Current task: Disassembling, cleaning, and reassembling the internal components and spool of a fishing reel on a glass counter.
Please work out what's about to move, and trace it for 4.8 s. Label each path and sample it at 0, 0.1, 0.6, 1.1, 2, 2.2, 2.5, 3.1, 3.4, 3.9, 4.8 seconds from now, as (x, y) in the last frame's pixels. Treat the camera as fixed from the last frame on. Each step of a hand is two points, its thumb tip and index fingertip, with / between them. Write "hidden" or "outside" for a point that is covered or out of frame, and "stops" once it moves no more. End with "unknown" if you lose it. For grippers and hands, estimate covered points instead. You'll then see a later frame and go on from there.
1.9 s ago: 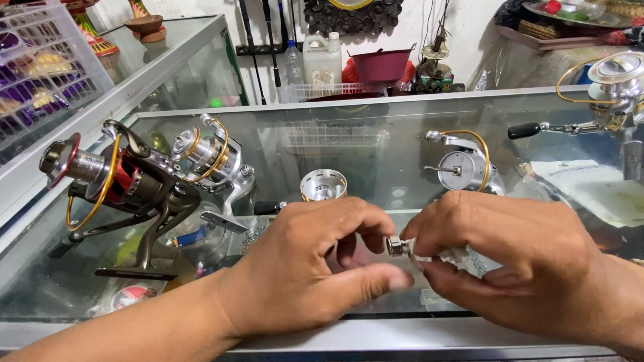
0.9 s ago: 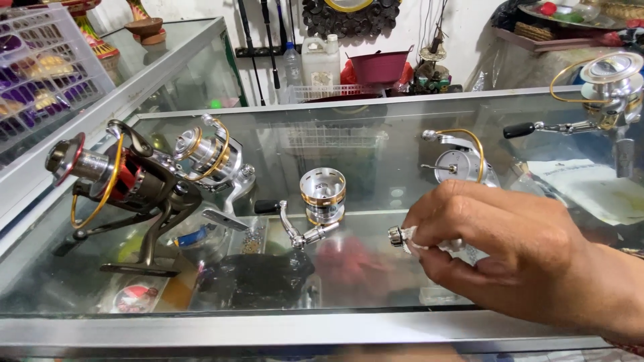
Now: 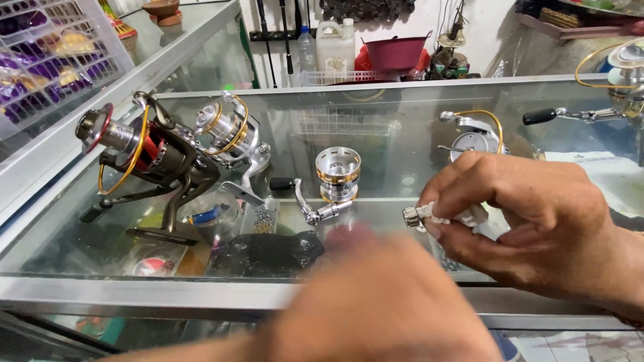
crumpled white tissue: (453, 214) (456, 217) (453, 219) (490, 173) (487, 164) (484, 167) (472, 178) (465, 188) (464, 187) (464, 188) (498, 160)
small chrome cylindrical cap: (412, 216) (415, 217) (408, 219) (357, 227) hidden hidden hidden hidden hidden hidden hidden
small toothed metal washer: hidden hidden hidden (431, 232) (426, 229) hidden hidden hidden hidden hidden (439, 164)
left hand: (446, 325)/(455, 302) (417, 270)/(414, 240) (407, 232)/(411, 219) (350, 237)/(337, 238) (388, 220)/(389, 234) (389, 224)/(388, 230) (391, 226)/(393, 235) (405, 222)/(408, 229) (411, 218)/(425, 220) (411, 226)/(410, 223) (423, 152)/(432, 157)
right hand: (430, 223)/(447, 222) (429, 225)/(444, 222) (427, 225)/(440, 226) (455, 187)/(478, 171) (451, 173)/(467, 164) (451, 178)/(464, 169) (446, 188)/(454, 181) (440, 199)/(446, 193) (441, 198)/(445, 191) (440, 199)/(445, 191) (479, 159)/(448, 171)

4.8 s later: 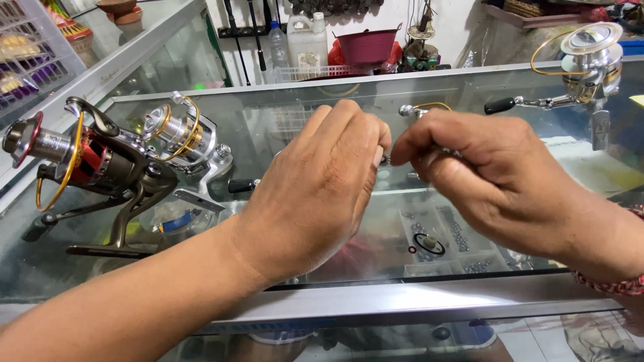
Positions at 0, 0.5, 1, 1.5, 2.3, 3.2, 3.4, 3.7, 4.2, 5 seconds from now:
crumpled white tissue: (448, 153) (448, 162) (454, 153) (448, 154) (457, 148) (487, 113) (482, 120) (480, 123) (437, 135) (419, 139)
small toothed metal washer: (385, 161) (387, 162) (395, 163) (394, 159) (392, 154) (387, 233) (378, 233) stops
black-rimmed disc with white hub: (429, 244) (429, 244) (429, 244) (429, 244) (429, 244) (429, 244) (429, 244) (429, 244) (429, 244) (408, 208)
left hand: (371, 149)/(381, 153) (378, 153)/(380, 162) (383, 151)/(387, 146) (393, 155)/(391, 156) (385, 168)/(395, 155) (381, 243)/(387, 232) (373, 245)/(378, 236) (369, 243)/(378, 229) (430, 276)/(457, 236) (401, 226)/(429, 206)
right hand: (430, 153)/(401, 166) (391, 167)/(401, 179) (398, 166)/(405, 180) (401, 164)/(412, 183) (394, 157)/(404, 174) (428, 115)/(428, 129) (419, 121)/(426, 136) (416, 124)/(423, 140) (458, 172)/(443, 126) (409, 149)/(391, 143)

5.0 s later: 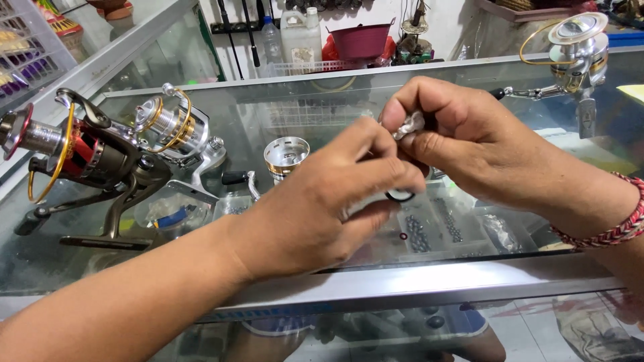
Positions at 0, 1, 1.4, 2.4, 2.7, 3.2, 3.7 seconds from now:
crumpled white tissue: (410, 126) (404, 116) (403, 131) (433, 177) (427, 135) (373, 133) (437, 143)
black-rimmed disc with white hub: (399, 193) (368, 143) (368, 141) (373, 137) (375, 134) (370, 149) (379, 183)
left hand: (392, 211)/(419, 190) (368, 161)/(378, 136) (363, 161)/(368, 120) (379, 155)/(357, 116) (378, 156)/(362, 112) (367, 167)/(369, 112) (380, 203)/(388, 134)
right hand: (400, 136)/(383, 131) (393, 125)/(391, 99) (384, 144)/(380, 127) (391, 153)/(382, 162) (394, 132)/(399, 126) (398, 149)/(377, 146) (402, 148)/(394, 141)

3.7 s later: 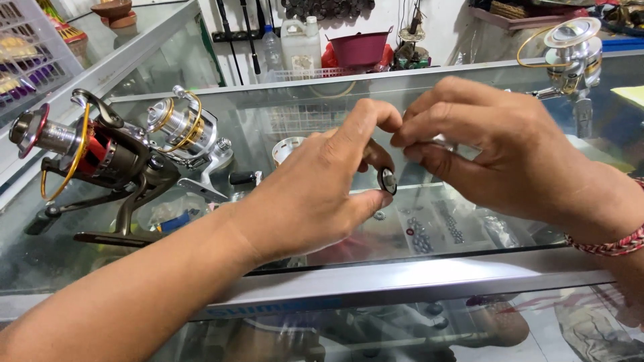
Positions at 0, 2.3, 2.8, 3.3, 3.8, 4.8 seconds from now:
crumpled white tissue: (443, 142) hidden hidden hidden (478, 49) (474, 82)
black-rimmed disc with white hub: (387, 181) (376, 194) stops
silver reel body with gold bail, no spool: hidden (436, 140) (428, 120) (382, 99) (370, 121) (372, 133)
left hand: (387, 201)/(396, 134) outside (359, 168)/(362, 118) (425, 164)/(417, 31) (346, 113)/(368, 72) (366, 134)/(373, 91)
right hand: (409, 147)/(401, 141) (418, 152)/(458, 133) (424, 112)/(473, 130) (434, 104)/(445, 82) (488, 69)/(502, 63) (381, 142)/(415, 138)

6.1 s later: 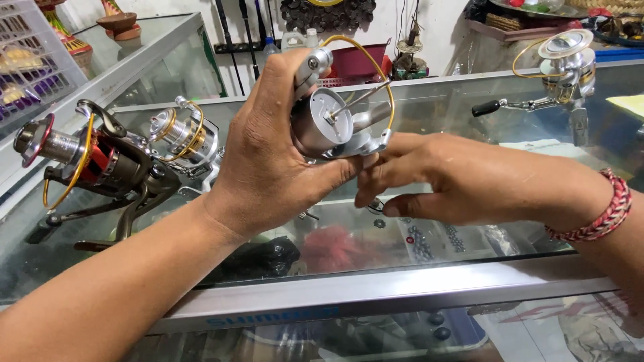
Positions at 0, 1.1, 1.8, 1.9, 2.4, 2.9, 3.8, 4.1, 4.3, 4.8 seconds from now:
small toothed metal washer: (379, 223) (378, 222) (378, 222) (379, 222) (401, 176) (429, 117) (404, 121) (407, 115) stops
silver reel body with gold bail, no spool: (325, 120) (332, 125) (334, 126) (334, 126) (331, 127) (336, 131) (339, 140) stops
left hand: (373, 154)/(323, 60) (370, 160)/(330, 73) (368, 162)/(332, 70) (368, 159)/(334, 75) (374, 158)/(332, 76) (379, 163)/(337, 83) (370, 170)/(345, 89) (366, 168)/(342, 90) (369, 160)/(342, 89) (355, 159)/(339, 88)
right hand: (389, 214)/(365, 211) (384, 225)/(376, 228) (390, 224)/(382, 227) (388, 222)/(385, 227) (398, 215)/(386, 220) (438, 128)/(435, 102) (408, 133)/(403, 104) (404, 129)/(407, 106) (400, 120)/(404, 102) (400, 121)/(405, 102)

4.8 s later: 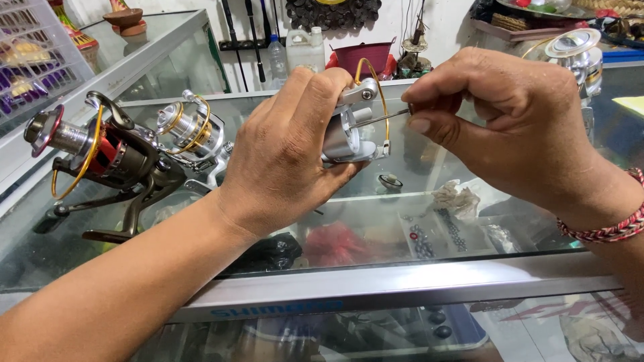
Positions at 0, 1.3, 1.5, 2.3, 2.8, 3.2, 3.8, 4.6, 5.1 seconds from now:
small toothed metal washer: (411, 109) (407, 115) (405, 117) (404, 123) hidden hidden hidden (350, 140) (350, 140)
silver reel body with gold bail, no spool: (342, 134) (342, 139) (343, 140) (342, 136) (343, 138) (340, 137) (355, 154) (346, 136) (345, 144)
left hand: (360, 154)/(345, 82) (374, 146)/(343, 87) (369, 144)/(346, 92) (383, 180)/(356, 90) (380, 180)/(358, 93) (367, 159)/(349, 89) (395, 188)/(374, 110) (380, 181)/(359, 99) (384, 216)/(359, 112)
right hand: (406, 116)/(412, 97) (406, 118)/(410, 104) (405, 119)/(410, 106) (405, 115)/(405, 111) (404, 118)/(403, 119) (409, 113)/(409, 116) (384, 154)/(385, 153) (422, 111)/(430, 86) (458, 165)/(437, 154)

